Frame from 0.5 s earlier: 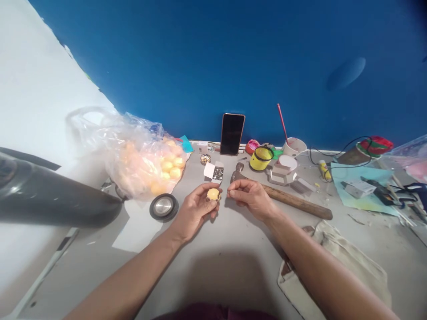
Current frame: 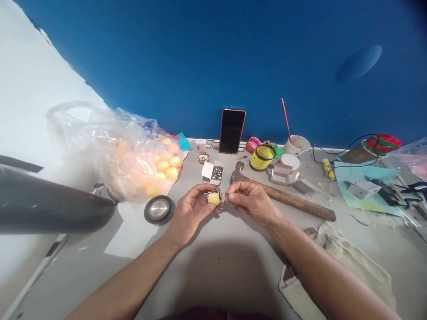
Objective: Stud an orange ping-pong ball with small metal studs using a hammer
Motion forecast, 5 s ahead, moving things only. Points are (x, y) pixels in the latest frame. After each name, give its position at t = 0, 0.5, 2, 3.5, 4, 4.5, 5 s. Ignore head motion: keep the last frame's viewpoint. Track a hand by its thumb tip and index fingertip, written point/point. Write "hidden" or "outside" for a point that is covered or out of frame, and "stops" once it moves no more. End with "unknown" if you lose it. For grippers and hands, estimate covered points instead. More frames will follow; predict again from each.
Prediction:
orange ping-pong ball with metal studs: (214, 197) (212, 200) (212, 203) (212, 200) (204, 194) (208, 200) (209, 199)
claw hammer with wooden handle: (280, 196) (280, 196) (280, 196) (280, 196) (284, 196) (265, 207) (269, 205)
small metal stud: (226, 196) (221, 201) (219, 204) hidden hidden hidden hidden
left hand: (216, 203)/(215, 191) (216, 207)/(216, 193) (218, 207)/(218, 198) (216, 201)/(216, 192) (213, 200)/(208, 183) (219, 205)/(216, 191) (222, 207)/(218, 191)
right hand: (228, 197)/(228, 197) (221, 203)/(224, 202) (218, 206)/(222, 208) (241, 187)/(246, 187) (248, 183)/(251, 183) (232, 199)/(234, 191) (236, 196)/(241, 192)

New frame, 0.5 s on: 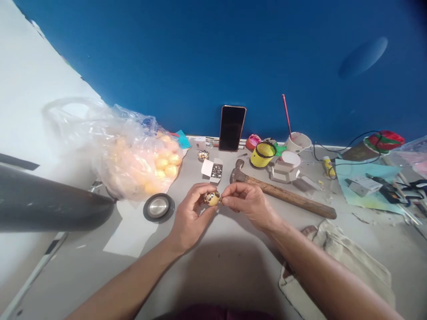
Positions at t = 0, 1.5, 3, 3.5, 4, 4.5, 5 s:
orange ping-pong ball with metal studs: (212, 198) (211, 201) (212, 198) (204, 192) (208, 198) (208, 197) (212, 202)
claw hammer with wooden handle: (280, 193) (280, 193) (280, 193) (284, 194) (265, 205) (269, 203) (278, 201)
left hand: (216, 205)/(216, 191) (218, 205)/(218, 196) (215, 199)/(215, 190) (213, 198)/(208, 181) (218, 203)/(216, 189) (221, 205)/(218, 189) (219, 212)/(222, 196)
right hand: (221, 201)/(224, 200) (218, 204)/(222, 206) (242, 184)/(246, 185) (248, 181)/(251, 181) (232, 197)/(234, 189) (236, 194)/(241, 190) (240, 190)/(245, 194)

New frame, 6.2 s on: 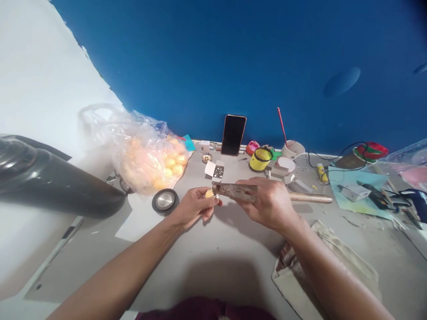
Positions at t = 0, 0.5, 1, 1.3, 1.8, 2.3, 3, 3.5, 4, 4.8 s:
orange ping-pong ball with metal studs: (211, 195) (212, 195) (212, 196) (213, 195) (214, 195) (214, 196) (202, 186) (203, 182) (205, 184) (216, 192)
claw hammer with wooden handle: (266, 193) (273, 187) (268, 190) (269, 190) (280, 195) (282, 193) (275, 194) stops
small metal stud: hidden hidden hidden hidden hidden hidden hidden hidden (215, 168) (224, 195)
left hand: (222, 201)/(220, 201) (221, 204)/(221, 189) (221, 203)/(223, 188) (220, 203)/(224, 186) (211, 189)/(221, 184) (210, 188)/(221, 186) (202, 179)/(205, 179) (207, 185)/(207, 175) (210, 188)/(209, 177) (221, 197)/(216, 185)
right hand: (237, 196)/(235, 187) (243, 186)/(240, 179) (240, 187)/(239, 185) (241, 186)/(244, 190) (250, 178)/(251, 176) (248, 185)/(247, 180) (224, 170)/(224, 172) (223, 169)/(220, 170) (218, 166)/(216, 169) (227, 196)/(226, 195)

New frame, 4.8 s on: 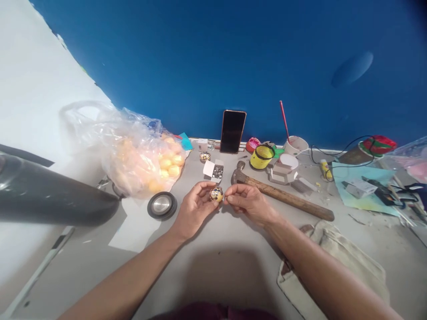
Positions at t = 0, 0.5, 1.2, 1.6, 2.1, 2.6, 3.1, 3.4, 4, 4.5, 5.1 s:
claw hammer with wooden handle: (279, 195) (279, 195) (279, 195) (279, 195) (279, 195) (279, 195) (279, 195) (281, 197) (281, 201) (268, 205) (270, 202)
left hand: (221, 200)/(216, 186) (223, 204)/(218, 190) (223, 205)/(222, 191) (223, 206)/(222, 192) (221, 204)/(220, 193) (225, 205)/(220, 191) (226, 205)/(221, 190) (215, 194)/(219, 185) (217, 199)/(214, 183) (219, 204)/(221, 191) (222, 207)/(224, 195)
right hand: (228, 199)/(227, 198) (226, 198)/(227, 200) (225, 199)/(227, 203) (225, 200)/(226, 203) (224, 201)/(225, 203) (225, 201)/(229, 204) (226, 195)/(231, 201) (245, 185)/(246, 180) (248, 183)/(249, 179) (237, 199)/(237, 195) (240, 197)/(239, 193)

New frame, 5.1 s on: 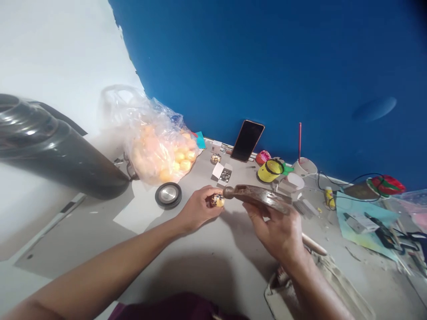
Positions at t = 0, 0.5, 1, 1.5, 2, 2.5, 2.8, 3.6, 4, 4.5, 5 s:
orange ping-pong ball with metal studs: (218, 201) (220, 203) (221, 205) (220, 202) (219, 204) (215, 196) (215, 196) (215, 196) (215, 197) (208, 194) (209, 199)
claw hammer with wooden handle: (275, 215) (278, 213) (278, 212) (282, 209) (284, 211) (283, 214) (279, 214) stops
small metal stud: hidden hidden hidden hidden hidden hidden hidden hidden hidden (219, 181) (219, 200)
left hand: (225, 210)/(228, 199) (227, 213)/(229, 196) (227, 214)/(229, 197) (229, 213)/(230, 198) (226, 212)/(226, 200) (222, 203)/(221, 191) (222, 203)/(221, 192) (222, 204)/(221, 192) (222, 204)/(222, 193) (215, 186)/(215, 189) (224, 202)/(220, 203)
right hand: (246, 204)/(244, 200) (250, 200)/(250, 199) (251, 200)/(250, 198) (251, 201)/(249, 197) (257, 193)/(253, 185) (249, 191)/(246, 188) (228, 174)/(226, 174) (231, 173)/(229, 173) (232, 170)/(231, 170) (223, 177)/(223, 180) (224, 201)/(219, 201)

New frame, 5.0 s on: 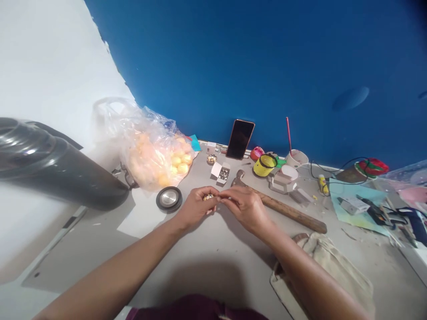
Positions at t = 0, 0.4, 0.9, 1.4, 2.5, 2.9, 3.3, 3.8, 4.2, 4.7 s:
orange ping-pong ball with metal studs: (209, 197) (211, 201) (211, 201) (218, 195) (218, 198) (218, 199) (218, 200) (217, 199) (219, 200) (219, 196)
small metal stud: (218, 197) (224, 203) (220, 203) (230, 194) (225, 200) (225, 200) (225, 200) (224, 199) (225, 201) hidden
left hand: (224, 199)/(220, 201) (226, 204)/(222, 207) (224, 203)/(220, 206) (226, 204)/(225, 188) (223, 204)/(224, 194) (223, 204)/(224, 194) (224, 203)/(224, 195) (223, 201)/(222, 195) (227, 205)/(224, 196) (220, 194)/(222, 188)
right hand: (224, 198)/(219, 198) (225, 203)/(224, 206) (223, 204)/(220, 205) (232, 196)/(231, 195) (225, 202)/(226, 202) (225, 202)/(226, 202) (225, 204)/(226, 202) (223, 202)/(226, 203) (222, 201)/(228, 203) (246, 194)/(249, 190)

